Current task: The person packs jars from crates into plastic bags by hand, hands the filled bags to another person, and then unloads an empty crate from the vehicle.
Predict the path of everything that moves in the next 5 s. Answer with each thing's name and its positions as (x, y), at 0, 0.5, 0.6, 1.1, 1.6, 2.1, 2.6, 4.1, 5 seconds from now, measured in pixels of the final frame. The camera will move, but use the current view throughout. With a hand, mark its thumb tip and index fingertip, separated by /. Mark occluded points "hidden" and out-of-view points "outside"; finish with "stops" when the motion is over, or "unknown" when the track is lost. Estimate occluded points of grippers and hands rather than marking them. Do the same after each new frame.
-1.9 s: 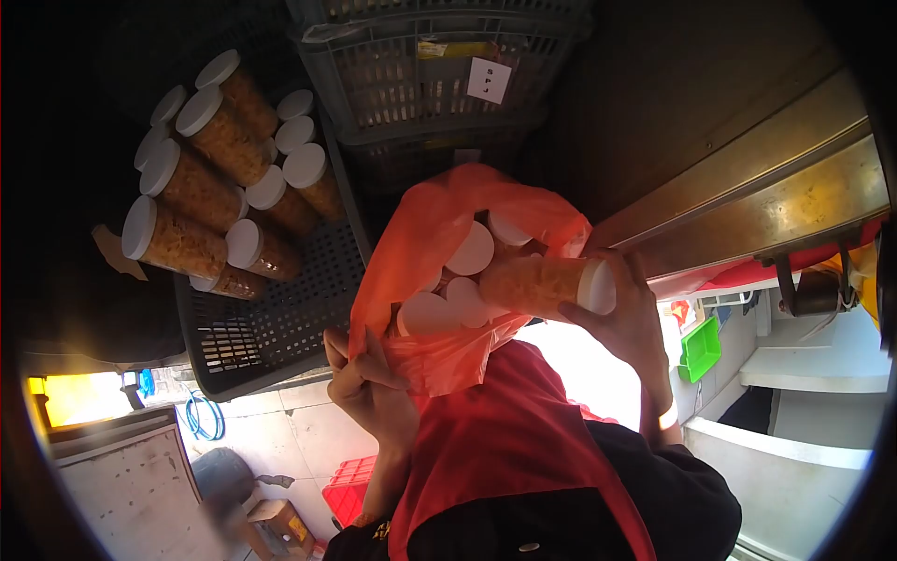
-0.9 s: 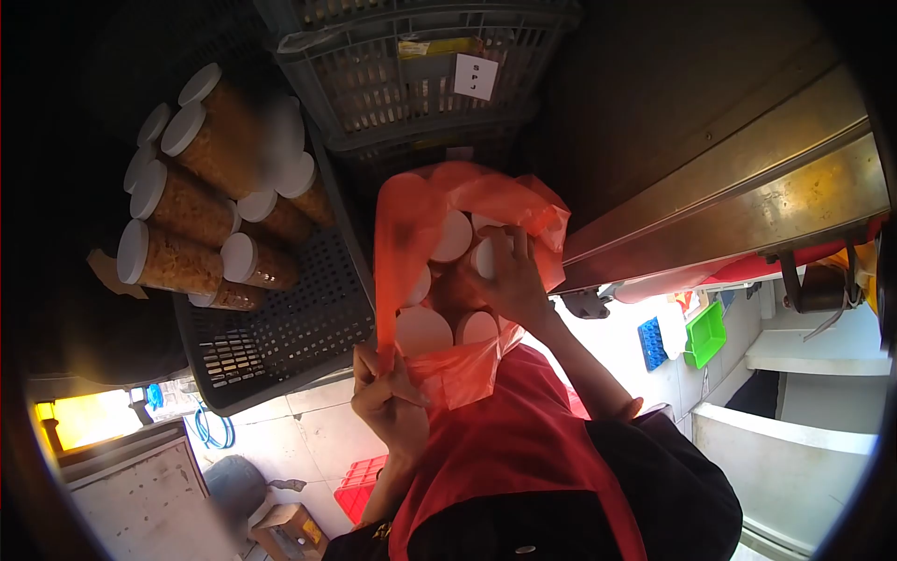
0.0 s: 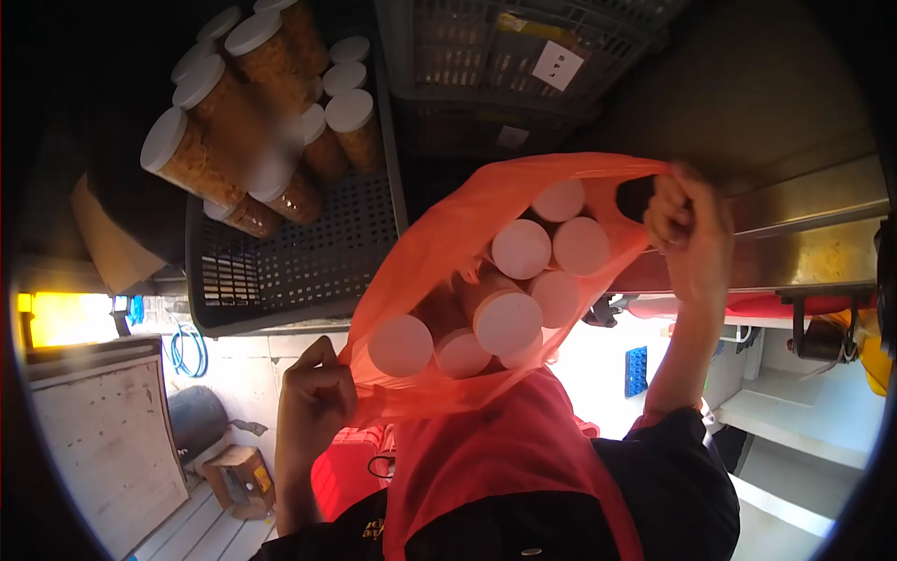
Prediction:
orange plastic bag: (491, 288) (474, 319) (483, 324) (474, 393) (454, 426) (412, 450) (404, 526) outside outside
orange plastic bag: hidden hidden hidden (528, 474) (528, 474) (528, 474) (528, 474) (556, 492) (465, 537)
spare orange plastic bags: hidden hidden hidden (540, 500) (540, 500) (540, 500) (540, 500) (570, 496) (553, 502)
left hand: (345, 390)/(349, 394) (384, 488)/(384, 488) (400, 507)/(397, 500) (459, 535)/(460, 529) outside outside (506, 527)/(508, 536) (564, 504)/(568, 506) (551, 528)/(556, 526)
right hand: (671, 160)/(680, 203) (632, 246)/(650, 278) (634, 255)/(647, 287) (528, 363)/(546, 375) (500, 439)/(503, 437) (456, 559)/(441, 559) outside (550, 503)/(540, 504) (445, 545)/(437, 544)

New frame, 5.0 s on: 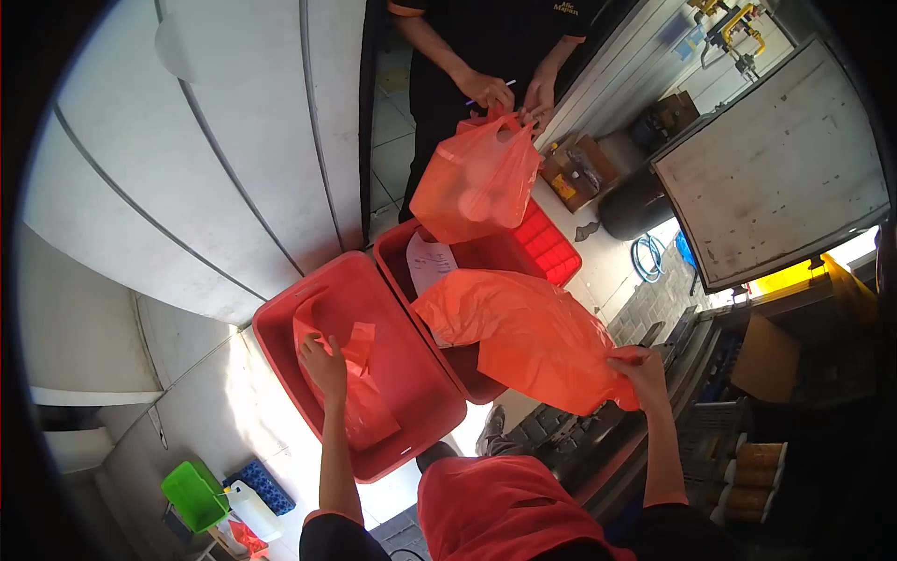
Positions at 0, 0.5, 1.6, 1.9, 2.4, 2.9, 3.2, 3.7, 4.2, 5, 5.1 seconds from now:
orange plastic bag: (526, 334) (554, 411) (705, 388) (609, 429) (607, 408) (629, 500) outside outside outside outside (657, 526)
spare orange plastic bags: (348, 376) (372, 384) (372, 384) (372, 384) (372, 384) (372, 384) hidden hidden hidden hidden hidden
white-lidded snack jar: hidden hidden (759, 452) (759, 452) (759, 452) (759, 452) (759, 452) (759, 452) (759, 452) (779, 477) (761, 533)
left hand: (334, 340)/(325, 344) (567, 405)/(557, 405) (653, 358)/(653, 355) (626, 362)/(622, 349) (588, 376)/(593, 369) (635, 501)/(626, 502) (681, 557)/outside (706, 554)/outside (689, 555)/outside (687, 538)/(694, 549) (684, 536)/(692, 547)
right hand: (606, 358)/(607, 350) (590, 421)/(593, 415) (712, 441)/(719, 429) (671, 468)/(680, 452) (640, 491)/(645, 483) outside outside outside outside (782, 468)/(795, 479) (772, 519)/(788, 530)

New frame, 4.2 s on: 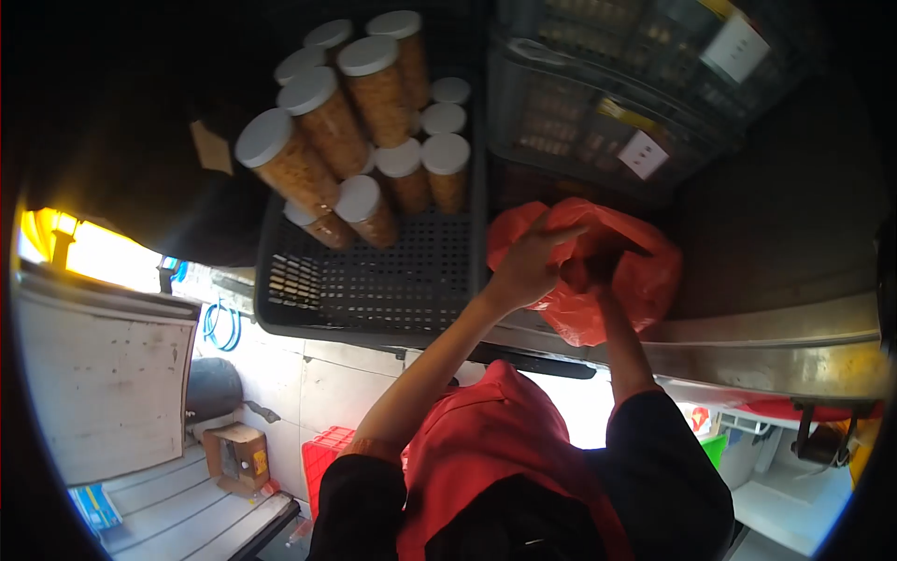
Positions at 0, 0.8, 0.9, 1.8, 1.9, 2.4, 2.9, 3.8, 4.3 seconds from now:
orange plastic bag: (589, 266) (577, 273) (507, 289) (586, 261) (583, 265) (557, 306) (577, 271) (556, 271) (572, 280)
white-lidded snack jar: (289, 163) (305, 161) (510, 180) (546, 251) (546, 251) hidden hidden hidden hidden
white-lidded snack jar: (367, 212) (367, 212) (367, 212) (364, 210) (364, 209) (604, 251) (559, 256) (523, 238) hidden
white-lidded snack jar: (327, 123) (327, 123) (327, 123) (327, 123) (327, 123) (327, 123) (327, 123) (621, 266) (525, 279)
left hand: (563, 264)/(589, 222) (518, 242)/(534, 205) (514, 240)/(529, 202) (529, 268)/(527, 237) (532, 267)/(527, 241) (518, 243)/(522, 218) (522, 256)/(551, 226) (510, 249)/(524, 196) (518, 277)/(531, 226)
right hand: (579, 242)/(582, 230) (281, 197)/(274, 138) (459, 202)/(519, 100) (351, 215)/(381, 170) (336, 219)/(372, 171) (606, 281)/(671, 225) (541, 256)/(577, 216) (600, 280)/(700, 277) (516, 297)/(543, 262)

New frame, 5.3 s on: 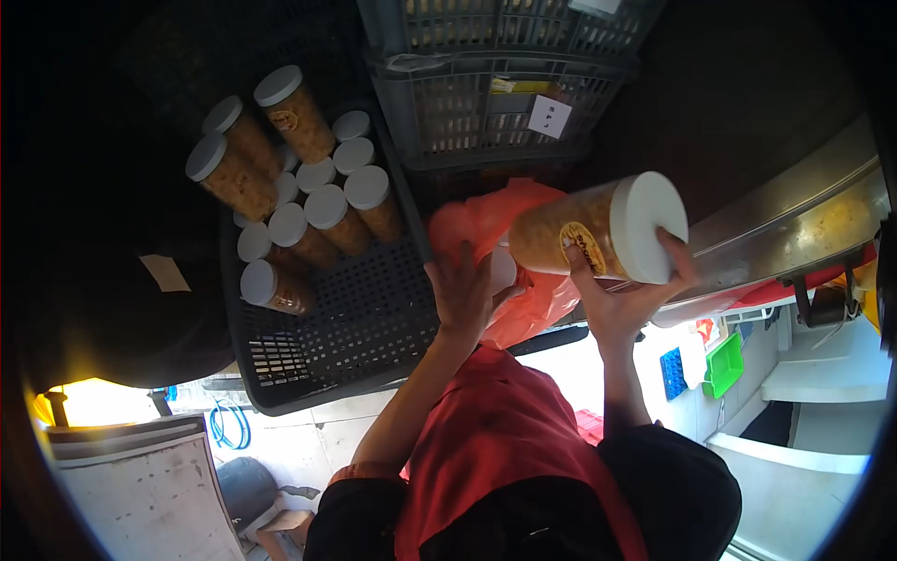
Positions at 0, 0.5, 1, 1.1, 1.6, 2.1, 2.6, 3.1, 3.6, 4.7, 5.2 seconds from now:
orange plastic bag: (505, 264) (504, 260) (494, 256) (529, 251) (531, 250) (504, 253) (502, 245) (506, 244) (502, 260) (523, 247) (538, 249)
white-lidded snack jar: (596, 231) (556, 259) (521, 262) stops
white-lidded snack jar: (374, 203) (374, 203) (374, 203) (374, 203) (382, 186) (587, 202) (531, 217) stops
white-lidded snack jar: (276, 289) (276, 289) (276, 289) (276, 289) (276, 289) (276, 289) (276, 289) (270, 287) (277, 254) (604, 241) (554, 253)
left hand: (506, 285)/(486, 248) (479, 291)/(495, 248) (503, 284)/(511, 250) (503, 279)/(509, 250) (520, 271)/(520, 236) (519, 225)/(519, 192) (513, 223)/(508, 185) (288, 266)/(258, 254) (275, 245)/(225, 223) (622, 267)/(643, 219) (566, 263)/(574, 242)
right hand: (565, 245)/(656, 229) (541, 271)/(589, 243) (509, 233)/(503, 204) (407, 211)/(401, 173) (380, 220)/(418, 146) (584, 213)/(631, 176) (525, 229)/(533, 190) (566, 256)/(563, 237) (567, 278)/(569, 260) (614, 296)/(611, 285) (629, 268)/(636, 257)

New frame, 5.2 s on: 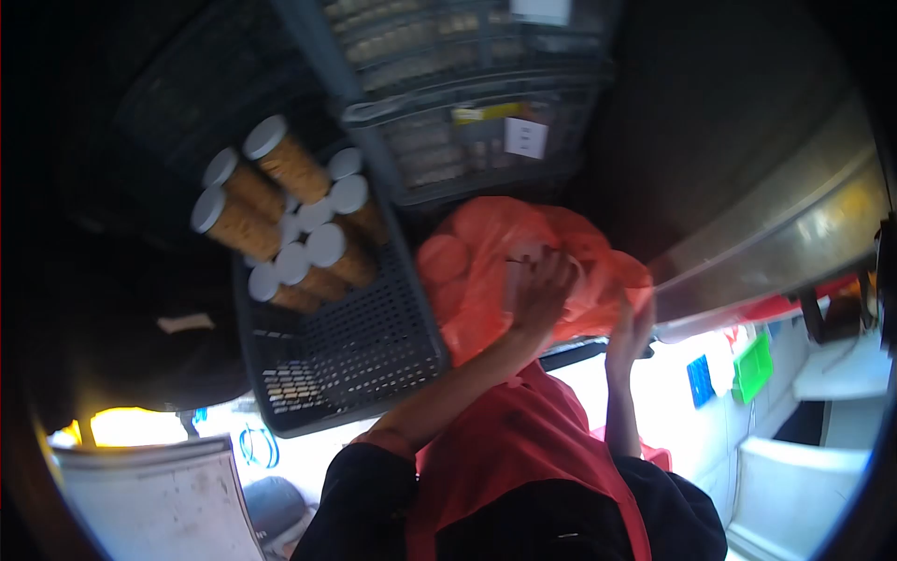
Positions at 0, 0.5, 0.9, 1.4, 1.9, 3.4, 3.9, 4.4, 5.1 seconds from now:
orange plastic bag: (526, 276) (526, 287) (521, 290) (525, 288) (515, 271) (536, 309) (512, 279) (520, 272) (507, 290)
white-lidded snack jar: (547, 278) (559, 323) stops
white-lidded snack jar: (341, 255) (344, 257) (359, 210) (544, 228) (567, 232) hidden hidden hidden hidden
white-lidded snack jar: (310, 272) (310, 272) (310, 272) (310, 272) (310, 272) (546, 264) (566, 224) (579, 256) (584, 258)
left hand: (560, 287)/(567, 265) (355, 260)/(315, 231) (387, 231)/(309, 178) (565, 252)/(511, 181) (580, 247)/(576, 201) (507, 254)/(469, 201) (608, 235)/(578, 179) (582, 272)/(590, 242) (220, 203)/(196, 202)
right hand: (622, 290)/(631, 276) (628, 283)/(640, 264) (618, 269)/(625, 270) (634, 244)/(633, 231) (620, 230)/(623, 221) (641, 260)/(651, 240) (623, 233)/(625, 207) (626, 229)/(625, 210) (616, 236)/(607, 221)

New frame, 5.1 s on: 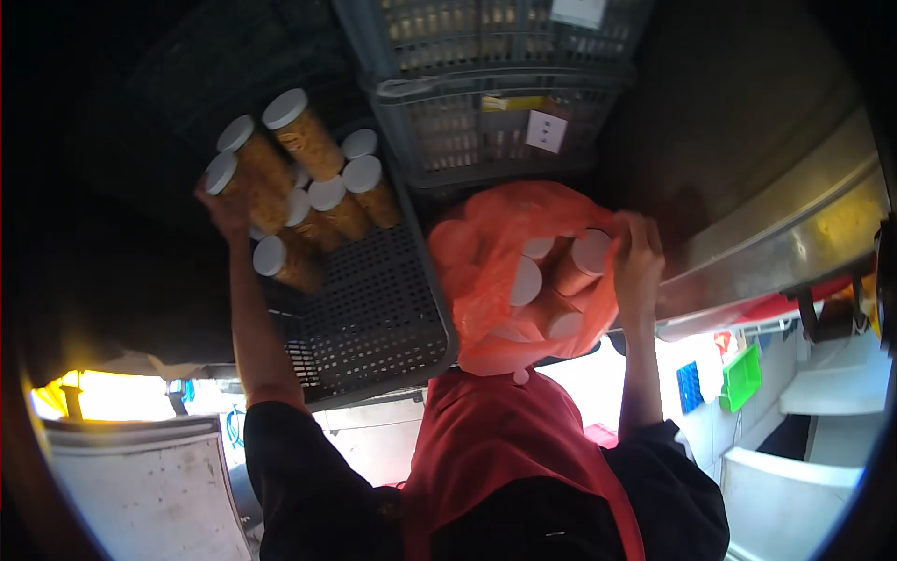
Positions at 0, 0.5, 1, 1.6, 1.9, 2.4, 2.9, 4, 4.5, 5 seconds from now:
orange plastic bag: (521, 275) (556, 266) (537, 256) (542, 257) (544, 258) (540, 271) (547, 273) (533, 258) stops
white-lidded snack jar: (245, 194) (533, 225) (619, 249) (629, 207) (623, 209) (631, 239) (600, 241) (560, 254) stops
white-lidded snack jar: (286, 264) (286, 264) (286, 264) (286, 264) (286, 264) (286, 264) (286, 264) (286, 264) (284, 265) (317, 235)
left hand: (232, 172)/(206, 170) (538, 259)/(448, 202) (603, 280)/(598, 221) (618, 234)/(594, 178) (623, 238)/(592, 181) (623, 272)/(612, 205) (600, 273)/(579, 217) (587, 295)/(598, 249) (300, 248)/(277, 228) (302, 233)/(255, 206)
right hand: (629, 230)/(622, 215) (646, 202)/(637, 189) (645, 224)/(641, 196) (644, 207)/(639, 180) (643, 215)/(641, 191) (644, 252)/(642, 230) (645, 249)/(641, 230) (641, 224)/(634, 215) (642, 212)/(633, 207) (639, 207)/(625, 191)

